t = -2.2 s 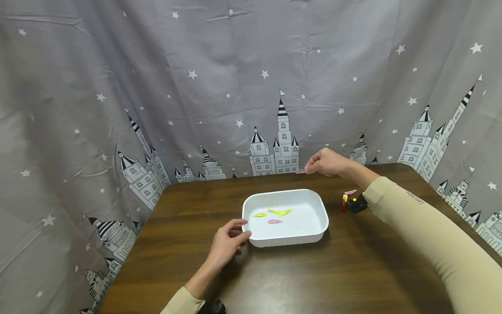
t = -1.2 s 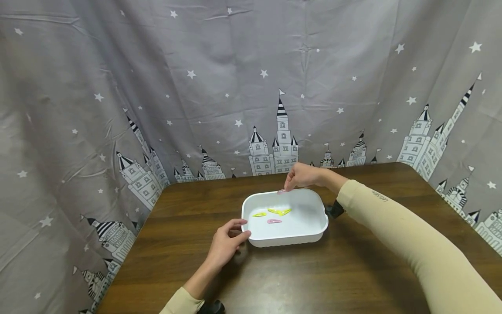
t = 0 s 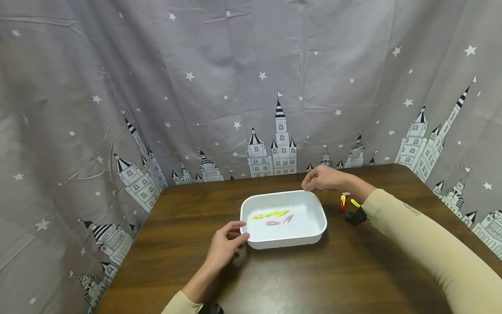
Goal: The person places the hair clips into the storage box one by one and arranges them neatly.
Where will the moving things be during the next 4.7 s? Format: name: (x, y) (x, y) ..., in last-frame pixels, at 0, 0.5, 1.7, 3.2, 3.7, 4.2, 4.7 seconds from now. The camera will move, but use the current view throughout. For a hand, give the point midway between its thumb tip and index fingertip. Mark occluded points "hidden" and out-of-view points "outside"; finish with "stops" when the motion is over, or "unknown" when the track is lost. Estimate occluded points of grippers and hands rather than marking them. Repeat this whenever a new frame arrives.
right hand: (294, 189) (311, 188) (342, 195) (344, 201) stops

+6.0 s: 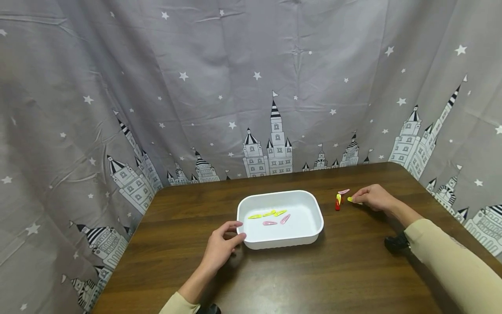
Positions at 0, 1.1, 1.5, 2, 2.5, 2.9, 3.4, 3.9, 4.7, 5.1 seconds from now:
yellow hair clip: (351, 200) (341, 185) (331, 181) (316, 178) (302, 179) (290, 180) (273, 189) (262, 196) (254, 204) (259, 222)
right hand: (342, 201) (331, 185) (321, 182) (307, 178) (294, 179) (282, 180) (266, 189) (254, 197) (246, 204) (249, 201)

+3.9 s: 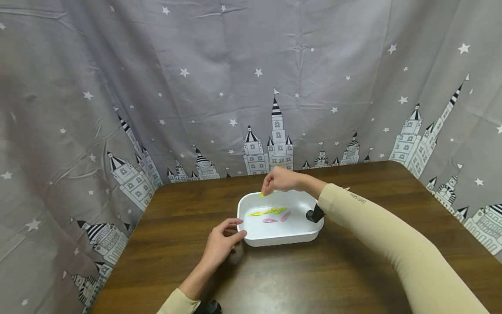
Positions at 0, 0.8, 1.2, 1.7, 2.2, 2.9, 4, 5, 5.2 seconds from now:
yellow hair clip: (263, 194) (254, 201) (260, 220) stops
right hand: (255, 194) (247, 202) (250, 198) (267, 188) (284, 183) (303, 178) (324, 180) (331, 187) (332, 188)

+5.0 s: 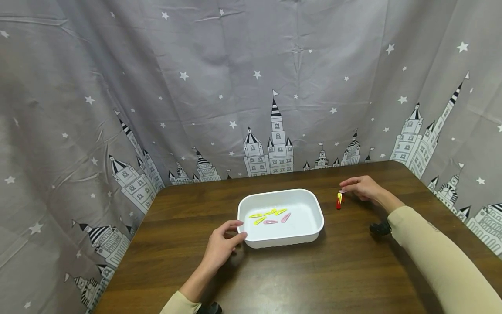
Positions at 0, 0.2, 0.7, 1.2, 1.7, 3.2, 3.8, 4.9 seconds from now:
pink hair clip: (343, 191) (343, 191) (343, 190) (343, 190) (343, 191) (343, 192) (343, 191) (338, 178)

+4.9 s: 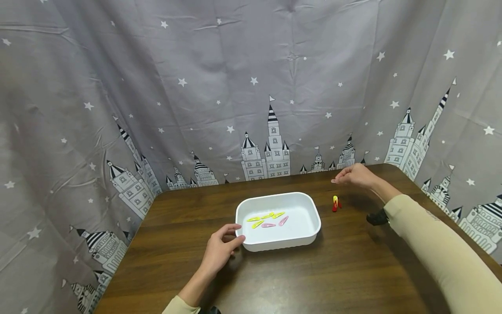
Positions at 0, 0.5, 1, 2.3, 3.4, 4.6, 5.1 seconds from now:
pink hair clip: (334, 181) (328, 177) (322, 175) (295, 179) (276, 194) (275, 214) (275, 214)
right hand: (324, 181) (319, 178) (313, 175) (287, 179) (268, 195) (276, 193) (289, 188)

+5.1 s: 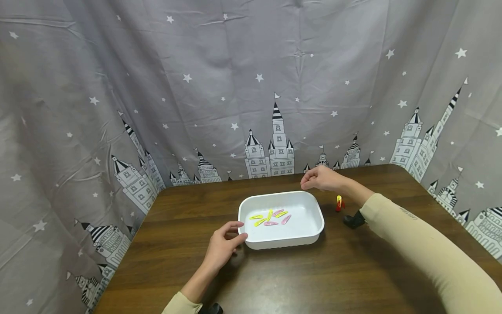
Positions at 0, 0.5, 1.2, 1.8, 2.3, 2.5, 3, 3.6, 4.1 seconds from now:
right hand: (292, 187) (306, 184) (322, 186) (334, 197) (336, 200) (335, 201) stops

